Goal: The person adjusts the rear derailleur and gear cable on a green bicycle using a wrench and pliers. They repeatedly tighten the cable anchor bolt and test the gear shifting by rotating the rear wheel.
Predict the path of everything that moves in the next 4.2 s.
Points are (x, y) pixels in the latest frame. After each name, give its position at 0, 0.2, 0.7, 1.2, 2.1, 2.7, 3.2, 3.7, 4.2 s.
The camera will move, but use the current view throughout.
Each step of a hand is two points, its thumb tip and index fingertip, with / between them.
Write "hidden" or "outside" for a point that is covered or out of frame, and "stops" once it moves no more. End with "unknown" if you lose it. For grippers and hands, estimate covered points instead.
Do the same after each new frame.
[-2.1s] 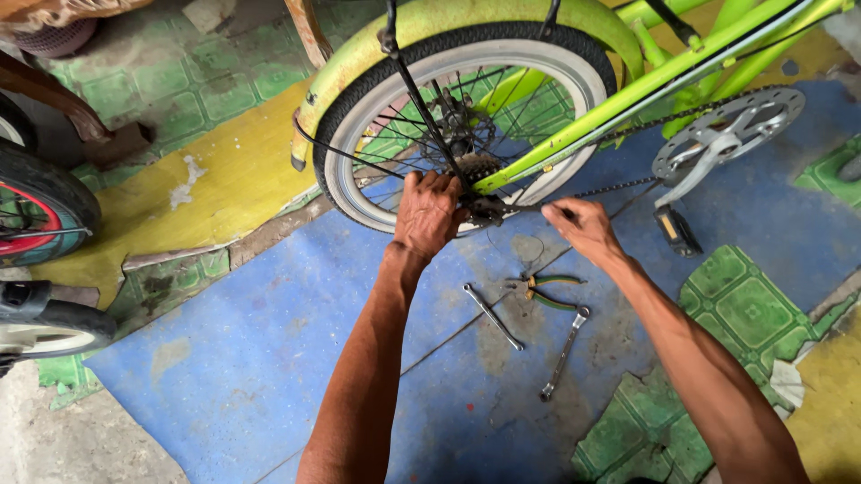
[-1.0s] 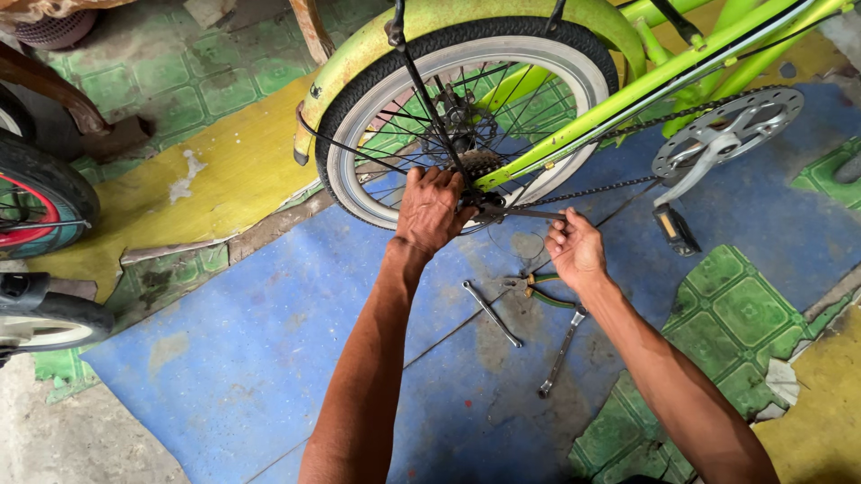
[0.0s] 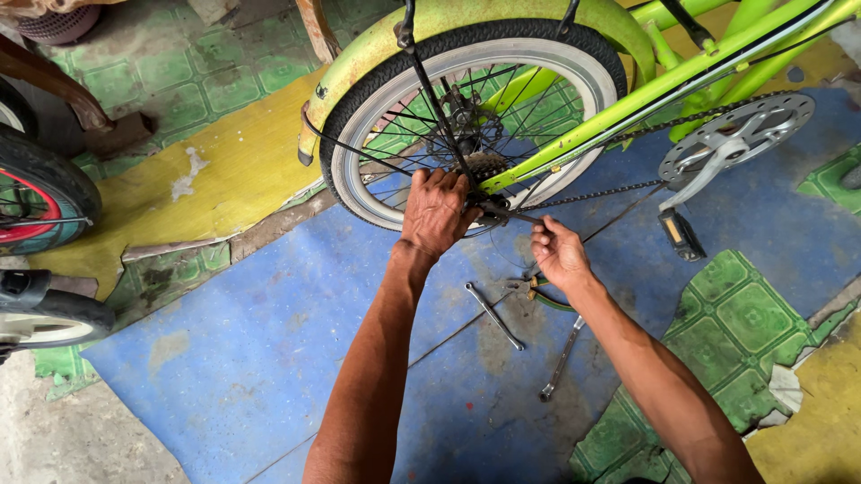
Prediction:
dark metal wrench: (525, 218) (527, 218) (547, 204) (551, 206) (547, 193) (539, 209) (533, 215) stops
right hand: (548, 215)/(546, 221) (550, 216)/(548, 222) (579, 200)/(580, 202) (597, 202)/(594, 209) (583, 187)/(583, 192) (577, 206)/(574, 214) (558, 212)/(556, 220) (555, 206)/(552, 217) (552, 202)/(549, 214)

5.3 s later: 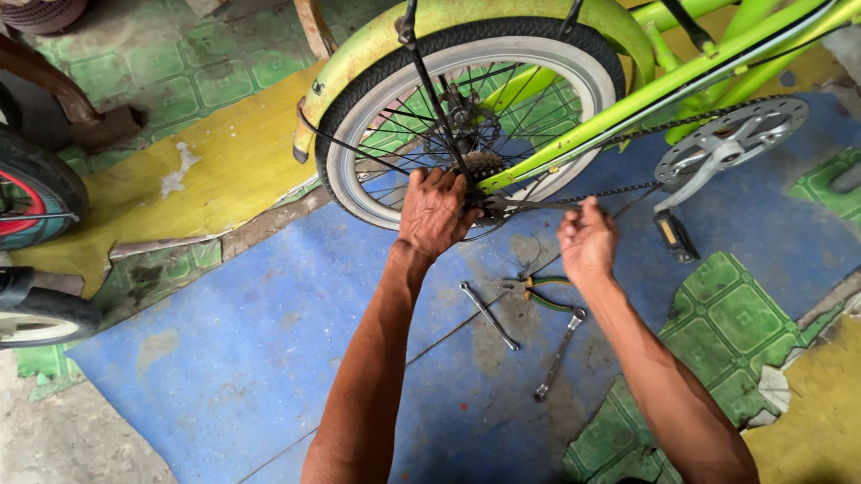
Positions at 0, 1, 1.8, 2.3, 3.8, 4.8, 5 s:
dark metal wrench: (541, 206) (545, 206) (516, 221) (535, 206) (543, 199) (582, 223) (571, 223)
left hand: (478, 215)/(459, 190) (478, 215)/(460, 188) (477, 214)/(459, 187) (475, 211)/(460, 189) (456, 212)/(459, 191) (438, 235)/(449, 206) (444, 235)/(449, 203)
right hand: (591, 198)/(585, 205) (593, 197)/(588, 203) (540, 218)/(530, 228) (575, 196)/(569, 203) (585, 191)/(579, 196) (621, 225)/(597, 227) (600, 226)/(579, 226)

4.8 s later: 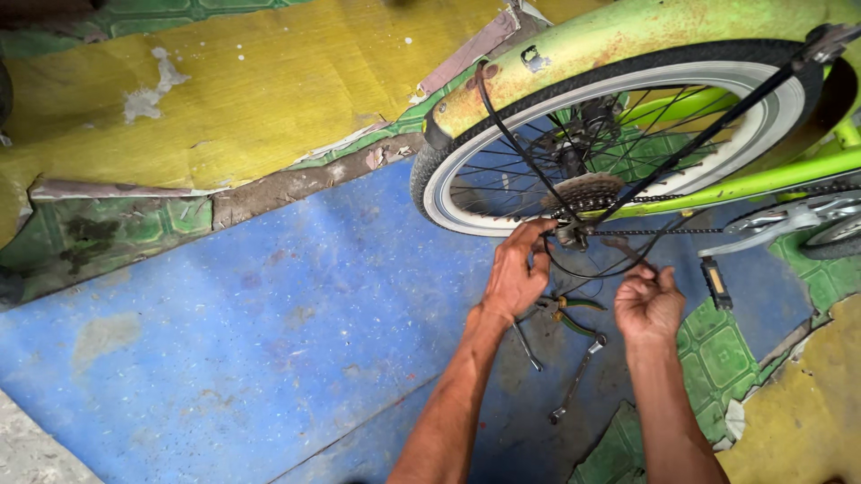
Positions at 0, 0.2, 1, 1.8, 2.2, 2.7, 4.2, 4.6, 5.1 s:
dark metal wrench: (632, 254) (622, 253) (591, 247) (644, 247) (603, 245) (636, 240) (654, 248) (616, 243) (584, 245)
left hand: (534, 256)/(551, 225) (543, 259)/(557, 224) (577, 245)/(561, 226) stops
right hand: (673, 265)/(651, 263) (652, 261)/(633, 258) (615, 250)/(600, 248) (711, 262)/(684, 258) (634, 250)/(622, 250) (688, 238)/(670, 239) (716, 255)/(693, 251) (660, 247)/(641, 242) (614, 240)/(605, 242)

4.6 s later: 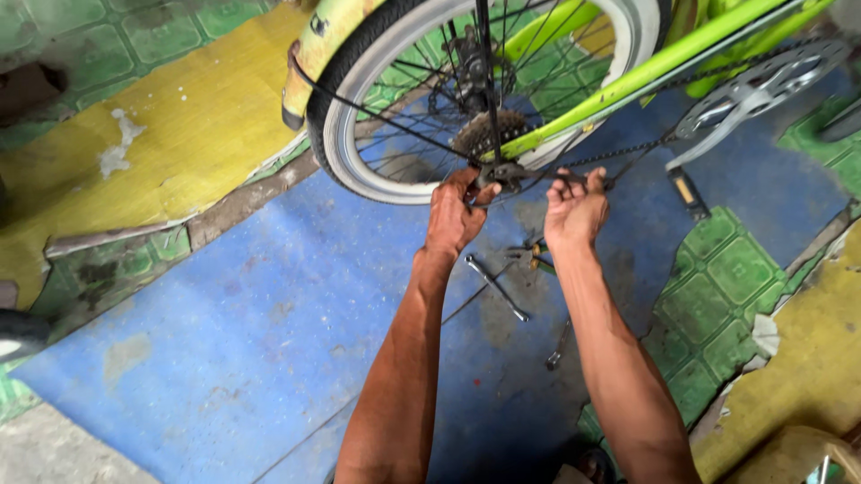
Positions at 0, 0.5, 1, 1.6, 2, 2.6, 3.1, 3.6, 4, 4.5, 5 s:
dark metal wrench: (562, 177) (532, 188) (542, 181) (552, 173) (582, 176) (549, 179) (580, 170) (567, 179) (547, 174) (581, 174) (563, 176)
right hand: (606, 170)/(587, 170) (562, 175)/(552, 179) (574, 168)/(562, 173) (592, 158)/(576, 163) (629, 173)/(619, 170) (590, 167)/(576, 170) (617, 165)/(609, 163) (620, 174)/(596, 176) (586, 157)/(570, 165) (624, 176)/(617, 169) (610, 169)/(591, 170)

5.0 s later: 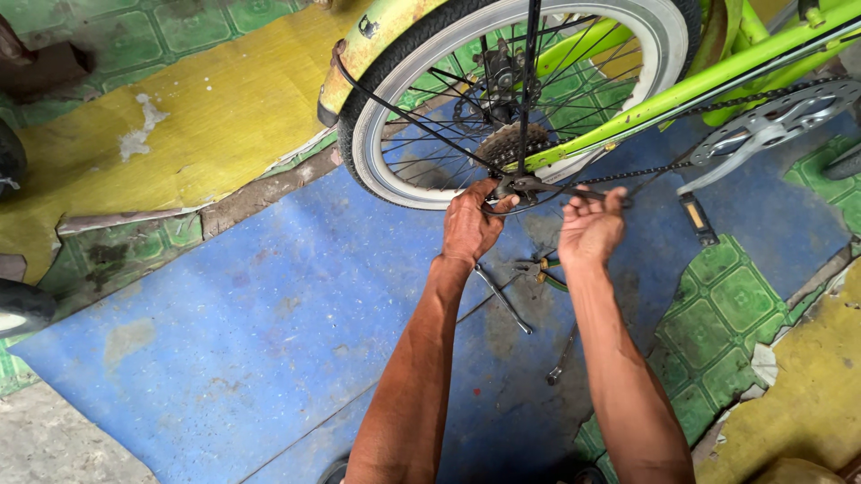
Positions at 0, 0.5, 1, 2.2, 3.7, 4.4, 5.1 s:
dark metal wrench: (579, 192) (565, 186) (603, 202) (609, 197) (595, 198) (566, 189) (595, 197)
right hand: (625, 189)/(606, 189) (606, 175)/(592, 180) (651, 202)/(634, 199) (648, 193)/(638, 188) (647, 196)/(625, 198) (600, 176)/(587, 182) (647, 193)/(625, 196)

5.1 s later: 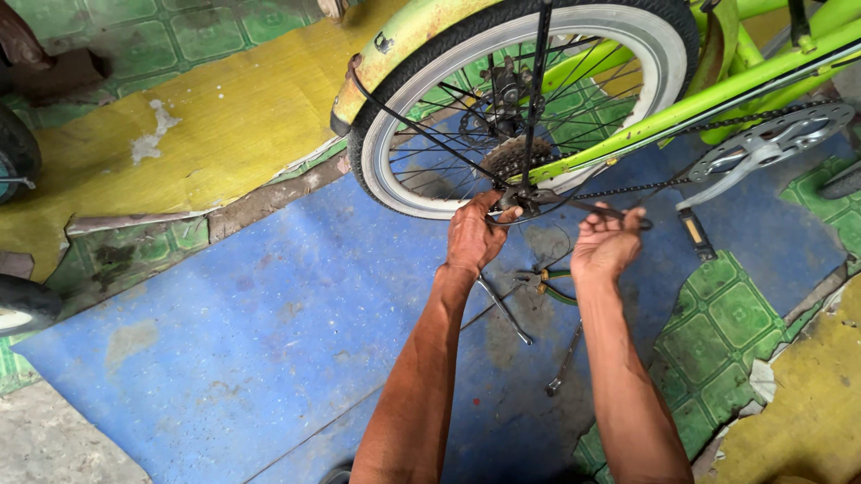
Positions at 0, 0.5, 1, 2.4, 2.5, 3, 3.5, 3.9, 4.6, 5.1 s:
dark metal wrench: (596, 210) (571, 202) (595, 213) (560, 200) (562, 201) (607, 209) (572, 203) (577, 200) (601, 199) (597, 210)
right hand: (647, 207)/(625, 210) (607, 193)/(593, 200) (620, 213)/(625, 207) (591, 192)/(582, 195) (597, 193)/(588, 195) (660, 210)/(643, 208) (610, 196)/(595, 201) (620, 191)/(599, 196) (641, 193)/(629, 193) (655, 212)/(633, 213)

